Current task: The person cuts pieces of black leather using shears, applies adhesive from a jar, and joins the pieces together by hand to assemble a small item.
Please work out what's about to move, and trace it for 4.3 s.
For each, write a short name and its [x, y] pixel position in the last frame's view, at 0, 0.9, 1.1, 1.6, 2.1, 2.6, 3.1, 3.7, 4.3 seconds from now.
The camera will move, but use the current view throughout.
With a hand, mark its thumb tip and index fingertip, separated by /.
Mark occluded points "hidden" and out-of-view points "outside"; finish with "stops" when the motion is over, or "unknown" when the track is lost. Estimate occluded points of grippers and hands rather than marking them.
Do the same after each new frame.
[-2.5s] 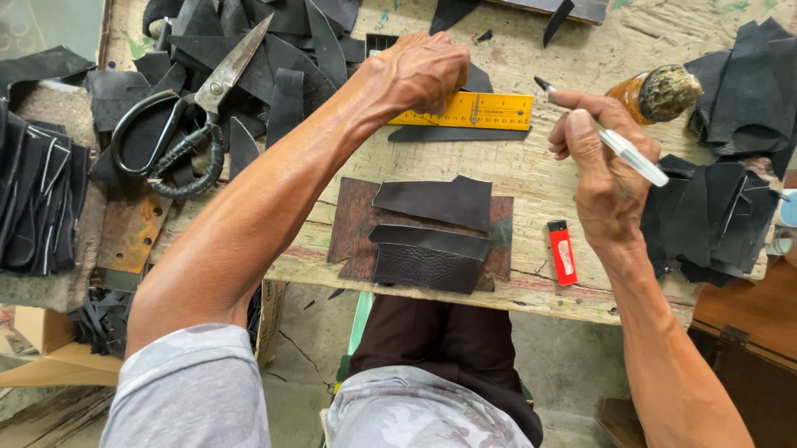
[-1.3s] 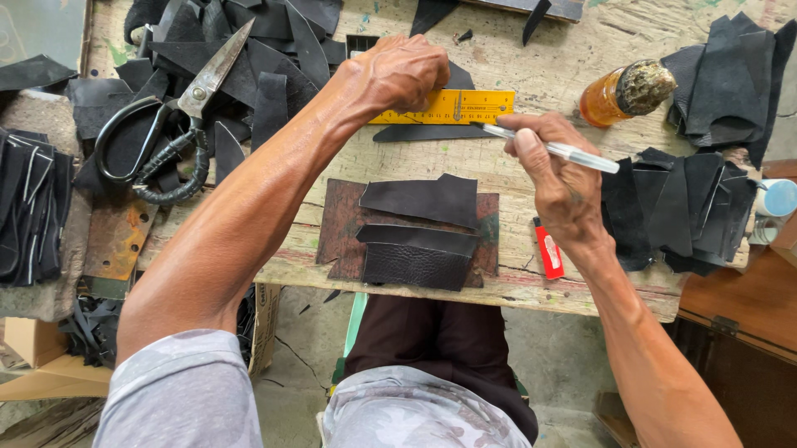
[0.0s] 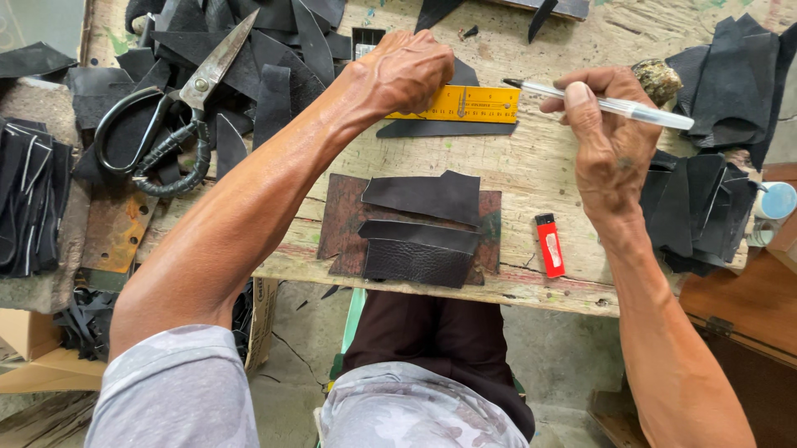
white ballpoint pen: [600, 105] [464, 124] [460, 124] [563, 121] [572, 134] hidden hidden [589, 126] [589, 126]
yellow try square: [438, 102] [440, 100] [439, 100] [442, 98] [407, 75] [324, 118] [295, 114] stops
large black-handled shears: [187, 106] [187, 106] [187, 106] [187, 106] [187, 106] [187, 106] [187, 106] [115, 39] [331, 183]
tapered black leather strip: [446, 128] [446, 128] [446, 128] [446, 128] [446, 128] [455, 148] [349, 189] outside outside
left hand: [420, 76]/[412, 89] [417, 99]/[423, 88] [419, 97]/[424, 88] [421, 79]/[414, 83] [379, 68]/[372, 69] [311, 141]/[296, 133] [359, 206]/[348, 175] [94, 98]/[7, 15] [309, 286]/[210, 234]
right hand: [575, 89]/[565, 91] [440, 123]/[438, 119] [437, 124]/[437, 118] [535, 114]/[532, 120] [556, 164]/[585, 175] [506, 124]/[514, 98] [447, 135]/[455, 114] [313, 216]/[318, 194] [371, 301]/[359, 262]

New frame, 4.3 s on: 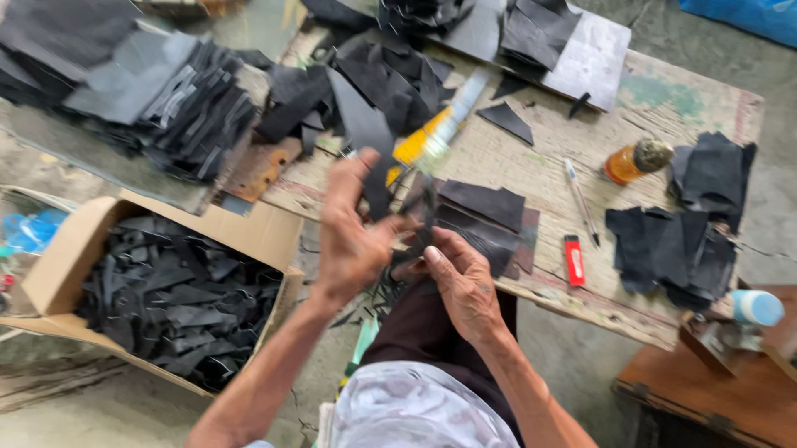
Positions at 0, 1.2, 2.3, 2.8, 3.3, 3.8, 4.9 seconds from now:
large black-handled shears: [426, 174] [518, 367] [484, 337] stops
tapered black leather strip: [366, 137] [438, 250] stops
left hand: [405, 222]/[374, 161] [459, 262]/[455, 226] [464, 264]/[460, 218] [464, 266]/[461, 219] [464, 270]/[460, 221] [465, 269]/[460, 221] [460, 259]/[459, 227]
right hand: [432, 257]/[422, 238] [473, 403]/[500, 398] [446, 368]/[469, 358] [455, 358]/[474, 365] [470, 365]/[476, 367] [473, 369]/[477, 374] [465, 362]/[476, 379]

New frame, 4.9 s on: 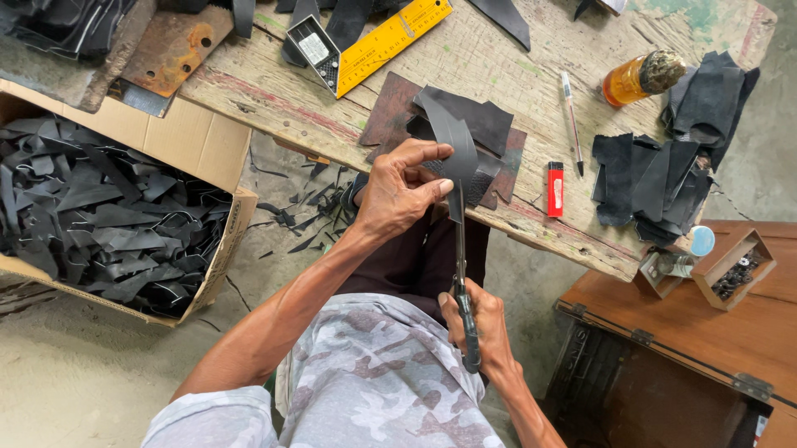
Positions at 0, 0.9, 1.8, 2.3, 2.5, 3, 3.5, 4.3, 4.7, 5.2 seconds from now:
tapered black leather strip: [455, 149] [472, 170] [470, 170] [467, 169] [466, 170] [466, 172] [475, 192] [470, 199] [470, 202] [469, 207]
left hand: [450, 185]/[452, 148] [464, 202]/[468, 160] [462, 202]/[467, 164] [458, 193]/[461, 146] [457, 193]/[460, 146] [458, 196]/[461, 150] [462, 208]/[471, 170] [462, 203]/[467, 165] stops
right hand: [442, 295]/[452, 312] [451, 295]/[458, 300] [453, 294]/[454, 308] [449, 293]/[454, 309] [450, 296]/[454, 308] [449, 295]/[458, 315] [442, 285]/[454, 295] [451, 300]/[453, 302] [451, 295]/[454, 306] [449, 297]/[454, 315]

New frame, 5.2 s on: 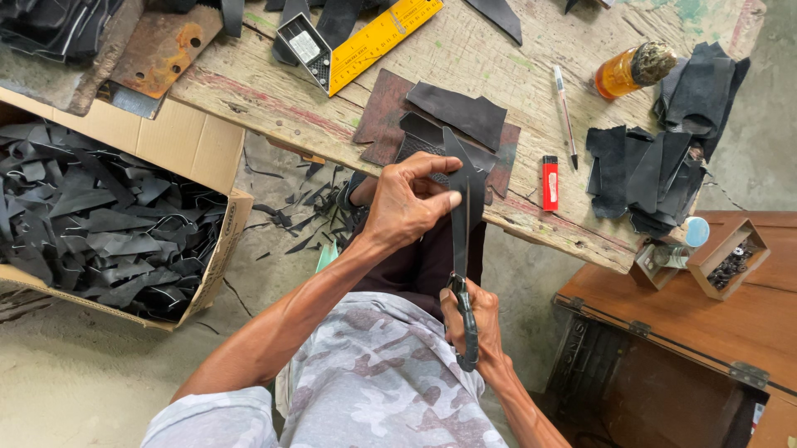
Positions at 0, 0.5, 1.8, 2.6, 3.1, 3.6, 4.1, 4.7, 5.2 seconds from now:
large black-handled shears: [460, 275] [466, 274] [464, 283] [552, 138] [573, 98] [524, 202] [516, 205] [550, 148] [536, 140]
tapered black leather strip: [463, 202] [465, 222] [463, 229] [581, 58] [575, 14] [539, 97] [533, 113] [411, 82] [436, 138]
left hand: [456, 195]/[458, 165] [461, 202]/[466, 166] [459, 201]/[462, 168] [587, 33]/outside outside [537, 101]/[537, 81] [533, 116]/[525, 100] [416, 28]/[410, 22] [408, 115]/[401, 113]
right hand: [447, 292]/[452, 310] [442, 278]/[451, 288] [446, 288]/[454, 308] [515, 148]/[511, 171] [536, 106]/[524, 134] [476, 219]/[494, 221] [483, 218]/[486, 232] [522, 166]/[569, 159] [523, 183]/[534, 160]

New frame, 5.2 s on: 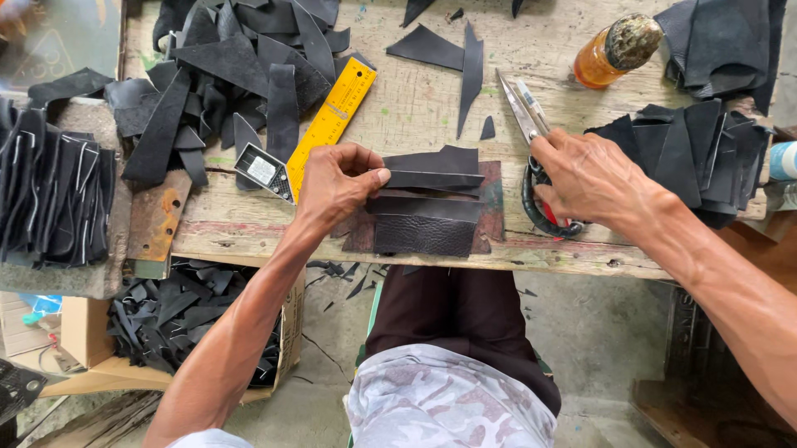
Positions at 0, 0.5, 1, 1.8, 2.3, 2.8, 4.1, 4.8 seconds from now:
wide notched black leather piece: [432, 163] [432, 163] [432, 163] [436, 165] [442, 164] [446, 164] [454, 162] [446, 148]
left hand: [388, 173]/[383, 169] [388, 181]/[384, 172] [394, 184]/[387, 161] [401, 186]/[406, 171] [403, 178]/[413, 161] [408, 182]/[418, 167] [413, 183]/[428, 158] [405, 146]/[423, 143]
right hand: [543, 190]/[550, 159] [473, 238]/[478, 215] [439, 260]/[438, 210] [437, 253]/[438, 214] [440, 248]/[425, 206] [439, 251]/[429, 209] [438, 248]/[425, 205] [439, 250]/[421, 205]

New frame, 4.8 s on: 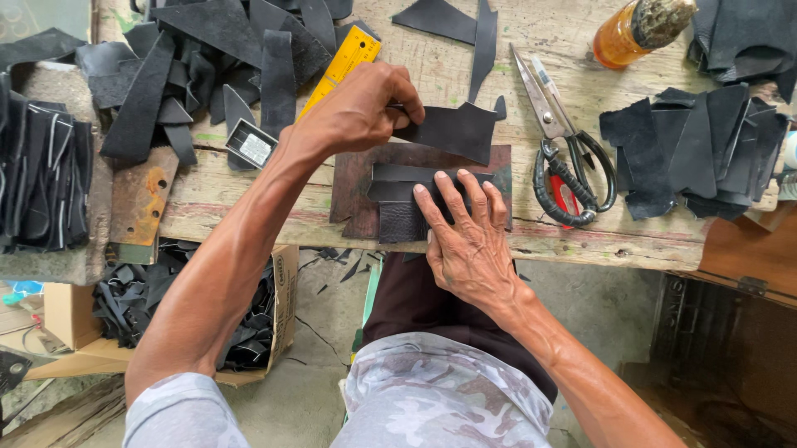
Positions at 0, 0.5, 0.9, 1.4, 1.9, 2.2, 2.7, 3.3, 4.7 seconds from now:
wide notched black leather piece: [448, 129] [441, 147] [437, 146] [437, 148] [428, 138] stops
left hand: [403, 122]/[423, 118] [396, 141]/[418, 133] [389, 141]/[411, 135] [394, 144]/[417, 135] [371, 117]/[379, 97] [379, 213]/[385, 188] [360, 217]/[361, 193] outside [709, 0]/[674, 10]
right hand: [439, 235]/[420, 189] [441, 238]/[419, 185] [440, 238]/[419, 185] [440, 240]/[417, 186] [441, 240]/[417, 184] [438, 238]/[414, 183] [440, 227]/[424, 189] [517, 274]/[524, 278] [554, 117]/[606, 31]

